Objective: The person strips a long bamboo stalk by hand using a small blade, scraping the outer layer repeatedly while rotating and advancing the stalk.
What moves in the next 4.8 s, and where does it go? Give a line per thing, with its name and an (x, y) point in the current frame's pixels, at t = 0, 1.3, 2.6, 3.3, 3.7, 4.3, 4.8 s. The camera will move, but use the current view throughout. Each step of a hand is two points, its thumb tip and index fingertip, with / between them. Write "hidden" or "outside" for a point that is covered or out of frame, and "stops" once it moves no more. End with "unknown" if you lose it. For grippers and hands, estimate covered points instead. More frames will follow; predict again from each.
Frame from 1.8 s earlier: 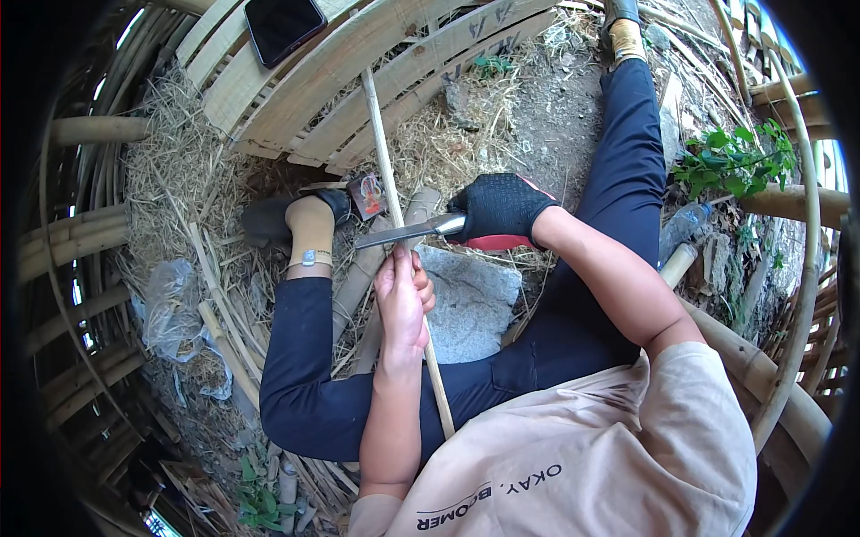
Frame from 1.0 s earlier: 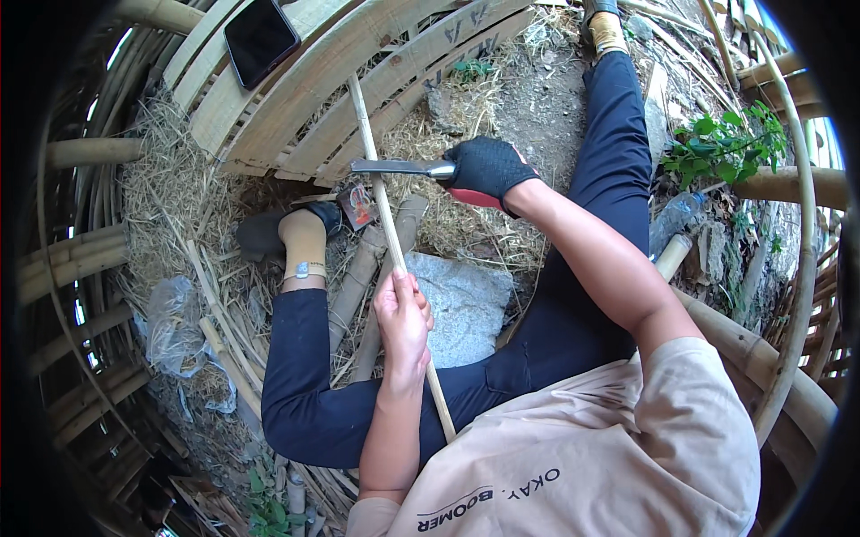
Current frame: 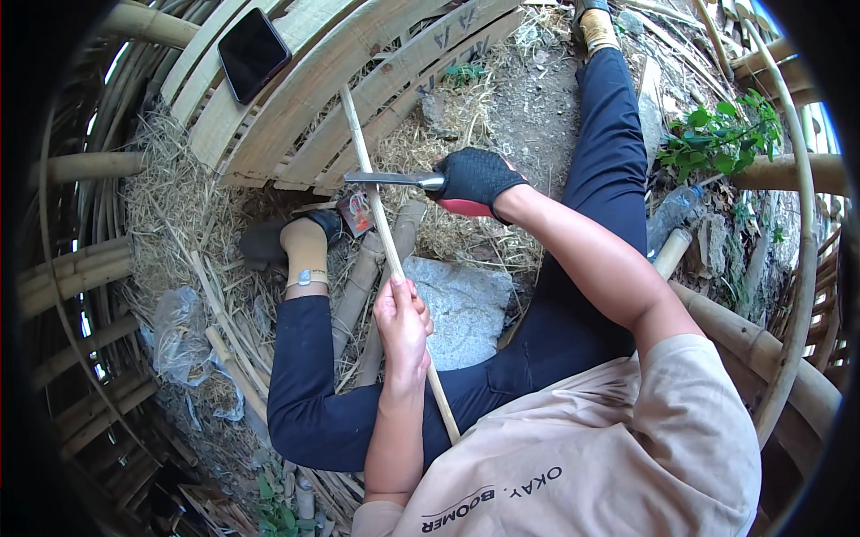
long thin bamboo stalk: (392, 260) (388, 266) (400, 258) (408, 255) (407, 253) (415, 253) (417, 252)
metal knife: (404, 180) (398, 206) (401, 186) (410, 232) (406, 195) (426, 183) (418, 188)
left hand: (393, 274)/(412, 291) (386, 267)/(405, 286) (402, 269)/(420, 289) (407, 270)/(427, 290) (407, 269)/(426, 290) (413, 266)/(430, 287) unknown
right hand: (438, 192)/(444, 185) (442, 190)/(440, 184) (443, 185)/(447, 181) (444, 226)/(450, 220) (444, 197)/(447, 190) (450, 196)/(462, 183) (450, 190)/(454, 184)

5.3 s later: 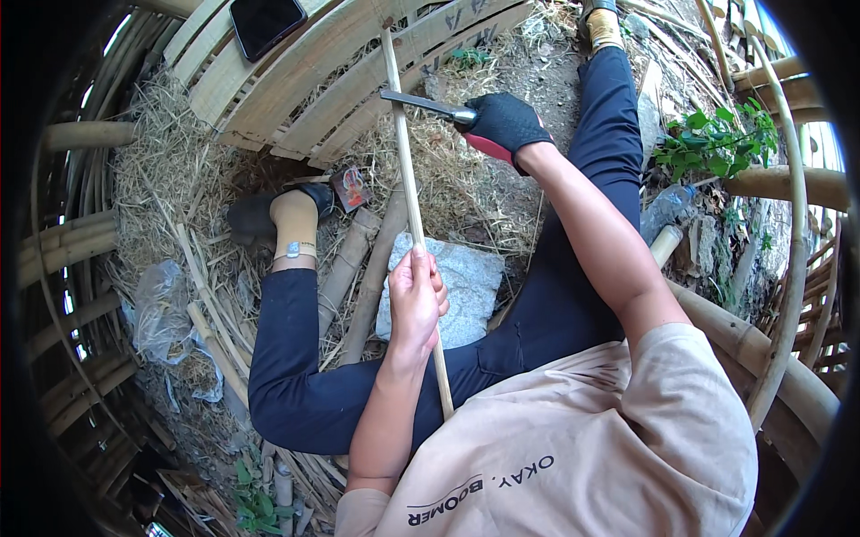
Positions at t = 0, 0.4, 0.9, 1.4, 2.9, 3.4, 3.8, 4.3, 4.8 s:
long thin bamboo stalk: (415, 224) (415, 222) (420, 230) (435, 227) (430, 223) (432, 230) (433, 225) (436, 228) (423, 232)
metal knife: (435, 107) (432, 147) (436, 120) (465, 138) (463, 127) (460, 201) (467, 124) (459, 201) (444, 200)
left hand: (411, 243)/(429, 266) (414, 241)/(429, 265) (421, 240)/(437, 265) (435, 241)/(453, 268) (430, 237)/(445, 261) (430, 235)/(445, 260) (432, 239)/(448, 264) (434, 241)/(451, 264) (420, 239)/(438, 264)
right hand: (457, 129)/(464, 124) (449, 164)/(457, 153) (454, 142)/(464, 133) (469, 170)/(482, 164) (485, 137)/(487, 127) (481, 195)/(484, 183) (492, 129)/(493, 121) (484, 198)/(485, 188) (463, 177)/(462, 173)

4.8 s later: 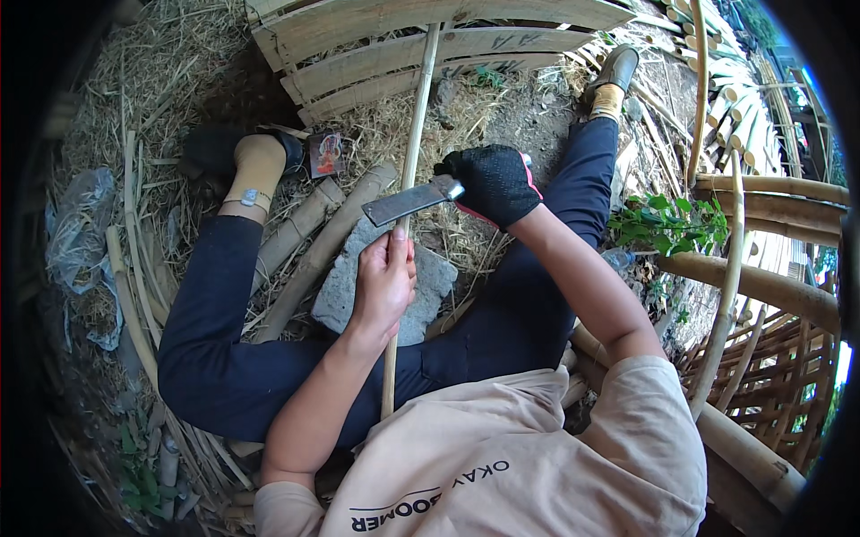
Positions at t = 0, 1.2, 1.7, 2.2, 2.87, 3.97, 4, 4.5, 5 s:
long thin bamboo stalk: (403, 220) (401, 216) (412, 217) (413, 207) (413, 216) (416, 210) (418, 209) (413, 208) (412, 204)
metal knife: (422, 197) (435, 130) (435, 180) (470, 104) (430, 199) (430, 190) (436, 185) (429, 184) (447, 159)
left hand: (398, 226)/(408, 255) (396, 231)/(408, 261) (403, 233)/(413, 262) stops
right hand: (449, 182)/(448, 177) (472, 138)/(473, 133) (459, 187)/(467, 180) (497, 122)/(500, 118) (466, 195)/(466, 190) (464, 203)/(472, 199) (469, 196)/(476, 192) (469, 179)/(466, 172) (481, 164)/(478, 157)

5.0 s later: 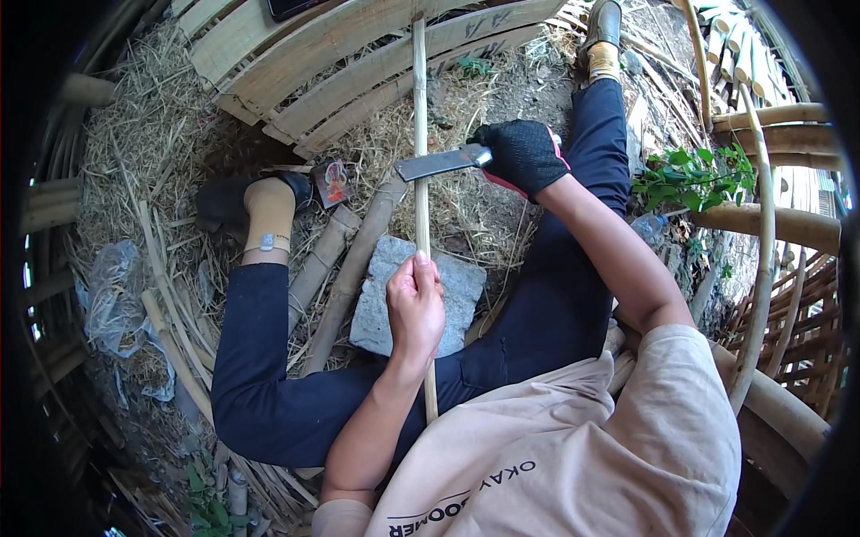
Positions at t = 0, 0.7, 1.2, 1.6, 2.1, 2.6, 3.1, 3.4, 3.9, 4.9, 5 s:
metal knife: (450, 161) (466, 140) (438, 170) (451, 105) (437, 189) (450, 126) (435, 192) (448, 117) (448, 97) stops
right hand: (485, 159)/(482, 152) (488, 151)/(493, 138) (481, 159)/(478, 154) (488, 118)/(489, 112) (481, 179)/(480, 174) (487, 126)/(493, 120) (481, 183)/(481, 178) (491, 114)/(488, 111) (491, 87)/(489, 83) (490, 103)/(490, 96) (486, 102)/(486, 93)

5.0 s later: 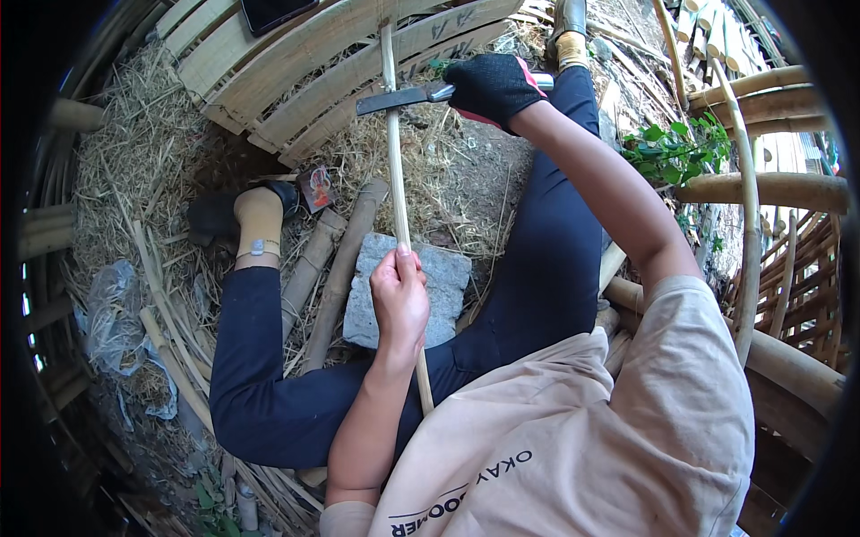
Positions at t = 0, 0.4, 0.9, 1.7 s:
metal knife: (415, 95) (416, 164) (424, 132) (414, 180)
right hand: (456, 97)/(455, 90) (459, 140)/(462, 123) (467, 129)/(470, 114) (452, 191)/(454, 174)

